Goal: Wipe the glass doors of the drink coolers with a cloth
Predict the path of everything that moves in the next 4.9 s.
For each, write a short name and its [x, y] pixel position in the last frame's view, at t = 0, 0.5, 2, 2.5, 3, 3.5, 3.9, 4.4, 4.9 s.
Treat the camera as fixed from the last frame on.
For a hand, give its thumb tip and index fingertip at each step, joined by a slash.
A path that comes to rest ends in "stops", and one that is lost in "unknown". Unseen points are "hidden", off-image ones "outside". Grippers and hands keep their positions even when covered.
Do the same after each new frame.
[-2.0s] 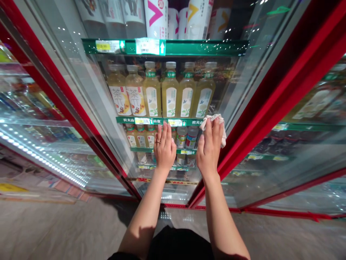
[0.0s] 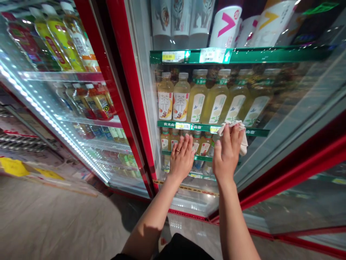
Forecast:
white cloth: [236, 133] [225, 130] [217, 128] [214, 124] [206, 122] [196, 121] [194, 125] [182, 126] [172, 119]
left hand: [192, 150]/[190, 137] [186, 145]/[181, 132] [186, 144]/[181, 132] [172, 145]/[165, 133] [168, 142]/[160, 130] [167, 143]/[161, 131] [165, 142]/[156, 130] [165, 144]/[158, 131] [164, 145]/[155, 132]
right hand: [217, 143]/[227, 126] [207, 140]/[214, 123] [198, 139]/[202, 120] [196, 136]/[202, 118] [187, 134]/[191, 114] [177, 133]/[176, 115] [178, 136]/[176, 119] [168, 136]/[164, 119] [156, 132]/[151, 113]

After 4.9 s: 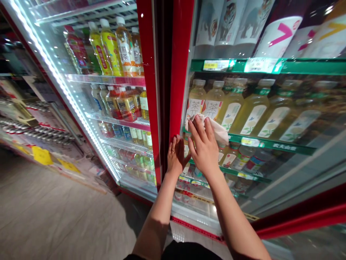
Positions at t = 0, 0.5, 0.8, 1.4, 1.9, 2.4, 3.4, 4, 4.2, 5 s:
white cloth: [210, 127] [200, 125] [200, 132] [202, 134] [206, 137] [216, 138] [233, 144] [242, 152] [249, 145] [267, 157]
left hand: [188, 152]/[181, 138] [176, 150]/[173, 138] [173, 151]/[173, 138] [174, 152]/[173, 140] [174, 156]/[178, 143] [182, 158]/[187, 144] [200, 159]/[199, 145] [205, 158]/[196, 144] [204, 157]/[195, 144] [228, 163]/[224, 148]
right hand: [190, 138]/[188, 119] [181, 137]/[178, 119] [183, 143]/[177, 127] [186, 145]/[180, 128] [191, 148]/[186, 131] [200, 150]/[197, 132] [215, 155]/[213, 138] [223, 161]/[221, 144] [228, 155]/[228, 138] [246, 165]/[244, 148]

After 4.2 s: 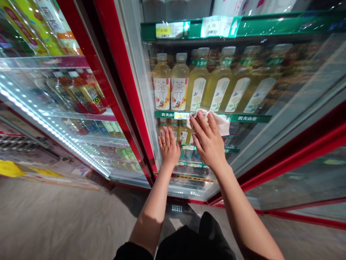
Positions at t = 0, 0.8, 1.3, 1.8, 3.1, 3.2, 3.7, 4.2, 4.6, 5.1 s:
white cloth: [211, 121] [228, 130] [249, 127] [261, 126] [292, 128] [296, 124] [299, 126] [286, 136] [278, 139] [279, 138]
left hand: [178, 140]/[168, 128] [199, 142]/[192, 128] [201, 139]/[192, 125] [205, 140]/[199, 129] [241, 146]/[244, 132] [240, 146]/[243, 132] [237, 146]/[244, 133] [234, 155]/[239, 140] [231, 155]/[236, 140] [234, 154]/[236, 140]
right hand: [194, 134]/[191, 116] [212, 141]/[207, 125] [230, 139]/[232, 122] [239, 139]/[245, 123] [275, 145]/[293, 126] [280, 142]/[308, 123] [282, 145]/[312, 124] [266, 155]/[293, 137] [262, 156]/[285, 139] [264, 154]/[280, 137]

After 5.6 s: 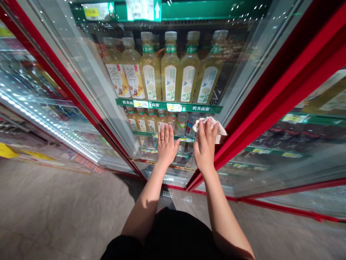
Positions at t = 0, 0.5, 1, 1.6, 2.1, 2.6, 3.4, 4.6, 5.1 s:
white cloth: [210, 126] [204, 126] [194, 125] [178, 127] [170, 127] [165, 126] [153, 123] [143, 121] [137, 121]
left hand: [179, 139]/[169, 126] [178, 140]/[170, 127] [161, 137]/[149, 122] [161, 137]/[155, 123] [156, 139]/[154, 125] [142, 134]/[136, 120] [140, 134]/[139, 121] [131, 133]/[127, 122] [124, 132]/[117, 120]
right hand: [197, 139]/[202, 123] [192, 138]/[193, 122] [185, 137]/[182, 121] [171, 138]/[165, 122] [163, 138]/[159, 122] [161, 136]/[154, 121] [150, 134]/[141, 119] [141, 132]/[129, 117] [134, 132]/[120, 116]

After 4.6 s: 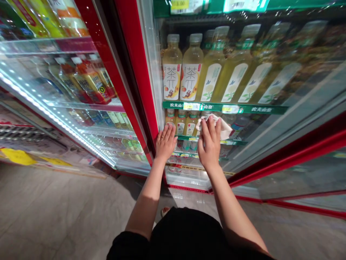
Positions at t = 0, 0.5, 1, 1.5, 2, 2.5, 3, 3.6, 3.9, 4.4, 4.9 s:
white cloth: [216, 126] [207, 126] [200, 124] [188, 123] [173, 120] [173, 124] [173, 127] [173, 132] [172, 132] [182, 135] [196, 135]
left hand: [175, 138]/[174, 126] [168, 137]/[164, 124] [167, 136]/[164, 125] [156, 133]/[145, 122] [157, 135]/[148, 124] [158, 139]/[149, 128] [158, 140]/[150, 130] [155, 142]/[151, 130] [156, 143]/[151, 132] [160, 143]/[158, 130] [169, 144]/[171, 130]
right hand: [203, 137]/[205, 121] [194, 137]/[193, 121] [185, 136]/[181, 119] [175, 136]/[168, 118] [160, 134]/[153, 116] [160, 138]/[152, 122] [160, 140]/[152, 125] [162, 143]/[155, 129] [161, 143]/[154, 130] [171, 145]/[163, 132] [185, 144]/[177, 131]

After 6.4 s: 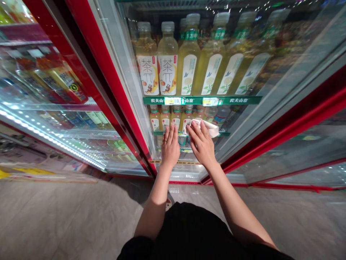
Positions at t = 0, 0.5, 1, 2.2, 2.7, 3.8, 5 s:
white cloth: [203, 129] [209, 127] [223, 123] [244, 128] [253, 129] [260, 128] [249, 136]
left hand: [175, 140]/[176, 127] [181, 142]/[183, 129] [187, 142]/[190, 129] [211, 142]/[221, 128] [217, 142]/[227, 128] [244, 143]/[262, 134] [245, 142]/[256, 137]
right hand: [191, 139]/[185, 125] [197, 138]/[192, 124] [208, 136]/[208, 121] [229, 140]/[230, 124] [237, 139]/[242, 125] [258, 141]/[262, 124] [270, 150]/[284, 136]

